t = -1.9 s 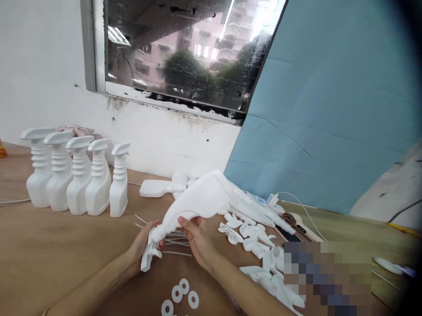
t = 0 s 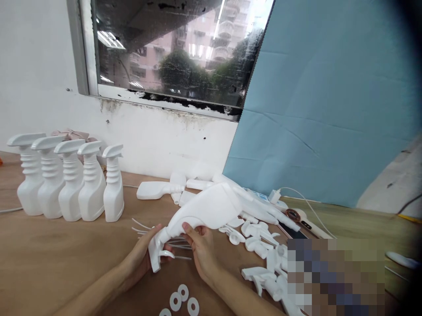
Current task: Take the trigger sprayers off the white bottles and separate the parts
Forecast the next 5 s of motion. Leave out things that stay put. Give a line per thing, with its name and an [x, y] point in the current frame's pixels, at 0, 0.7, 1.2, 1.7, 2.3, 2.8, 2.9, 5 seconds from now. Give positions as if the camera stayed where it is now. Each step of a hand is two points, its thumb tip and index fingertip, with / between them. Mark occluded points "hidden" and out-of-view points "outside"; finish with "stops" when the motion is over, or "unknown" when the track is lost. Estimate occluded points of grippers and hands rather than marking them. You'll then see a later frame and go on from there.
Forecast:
white plastic bottle: [206, 207] [204, 214] [204, 214] [214, 208] [213, 211] [204, 211] [201, 215] hidden
white trigger sprayer with tube: [158, 248] [157, 250] [156, 246] [158, 234] [160, 226] [165, 234] [172, 242] hidden
left hand: [167, 227]/[168, 234] [169, 230]/[164, 229] [171, 236]/[169, 234] [164, 231]/[166, 224] [163, 223]/[158, 207] [191, 253]/[175, 198] [208, 234]/[193, 191] unknown
right hand: [186, 223]/[189, 216] [186, 225]/[189, 223] [185, 224]/[188, 222] [189, 219]/[192, 213] [194, 215]/[196, 208] [200, 215]/[194, 211] [202, 215]/[192, 213] unknown

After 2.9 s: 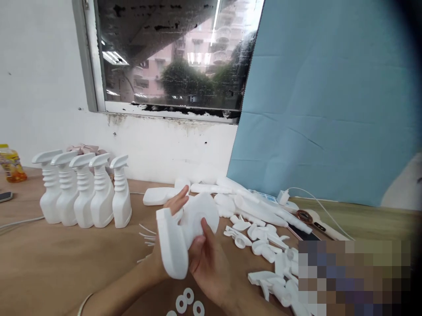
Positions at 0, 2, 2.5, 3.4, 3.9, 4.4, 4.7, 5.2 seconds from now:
white trigger sprayer: [238, 237] [238, 237] [238, 237] [235, 238] [196, 264] [181, 275] stops
white ring washer: [181, 304] [181, 304] [181, 304] [182, 300] [181, 266] [183, 279] [183, 277] [187, 272]

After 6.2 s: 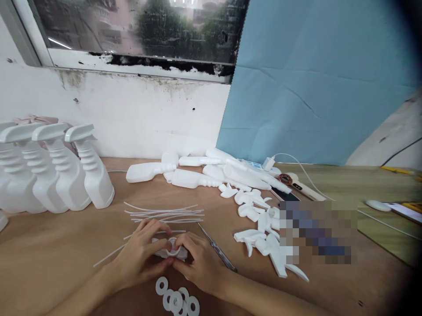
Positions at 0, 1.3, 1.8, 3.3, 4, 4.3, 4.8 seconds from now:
white trigger sprayer: [171, 249] [172, 248] [170, 246] [168, 243] stops
thin white dip tube: hidden hidden hidden [174, 202] [161, 210] [182, 202] [180, 187]
left hand: [168, 254]/[172, 252] [167, 254]/[173, 252] [166, 252]/[172, 247] [166, 247]/[169, 238] stops
right hand: [173, 259]/[174, 254] [172, 260]/[175, 256] [173, 263]/[174, 253] [196, 215]/[192, 214] [182, 220]/[183, 225] [180, 198]/[180, 209] [165, 215]/[171, 220]

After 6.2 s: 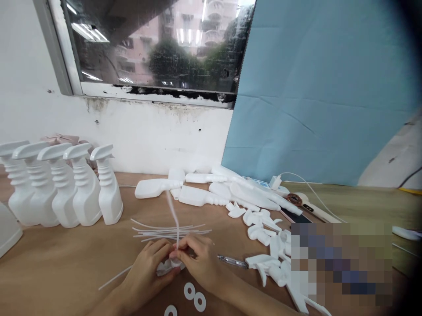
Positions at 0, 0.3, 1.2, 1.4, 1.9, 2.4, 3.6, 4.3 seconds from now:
white plastic bottle: [152, 188] [152, 188] [152, 188] [152, 188] [152, 188] [150, 186] [210, 175] [220, 198]
white trigger sprayer: [169, 263] [169, 262] [169, 264] [169, 263] [166, 251] [156, 233] [146, 230] [154, 217]
thin white dip tube: [175, 219] [171, 237] [169, 220] [176, 218] [154, 203] [170, 198] [160, 209] hidden
left hand: [176, 267]/[176, 261] [177, 265]/[176, 260] [178, 265]/[176, 262] [177, 265]/[177, 261] [172, 251]/[166, 245] [161, 233]/[162, 224] [150, 221]/[153, 214] [169, 214]/[164, 207]
right hand: [172, 252]/[176, 256] [174, 251]/[179, 259] [173, 253]/[177, 258] [174, 252]/[176, 256] [177, 237]/[177, 218] [163, 187]/[164, 180] [188, 191]/[187, 188] [186, 211]/[186, 205]

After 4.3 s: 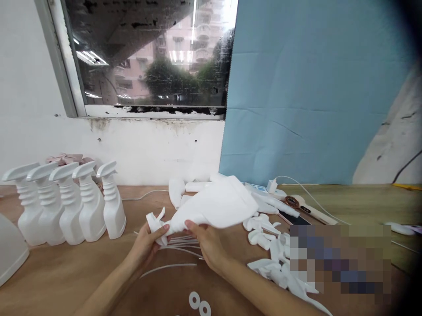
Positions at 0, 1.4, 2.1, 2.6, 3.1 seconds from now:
white plastic bottle: [214, 205] [225, 191] [217, 190] [219, 188] [196, 199]
white trigger sprayer: [157, 227] [172, 199] [182, 206] [170, 205] [171, 205]
left hand: [171, 224]/[166, 217] [182, 200]/[183, 200] [192, 205]/[189, 199] [177, 187]/[185, 193] [195, 209]/[175, 176]
right hand: [186, 220]/[186, 215] [201, 195]/[204, 190] [203, 191]/[202, 189] [202, 194]/[202, 188] [195, 195]/[187, 195]

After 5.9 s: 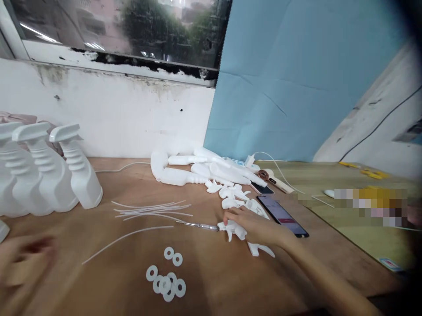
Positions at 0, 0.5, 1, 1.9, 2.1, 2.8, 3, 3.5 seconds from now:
white trigger sprayer: [233, 229] [215, 211] [163, 221] [164, 230] [166, 228] [160, 235] stops
white ring washer: [152, 273] [156, 261] [151, 260] [164, 231] [166, 228] [163, 232] stops
right hand: [255, 236]/[230, 229] [220, 223]/[212, 209] [167, 225]/[162, 220] [162, 241]/[160, 229] [164, 238]/[163, 225] [164, 243]/[164, 238] [166, 240]/[164, 234] [165, 245]/[165, 237]

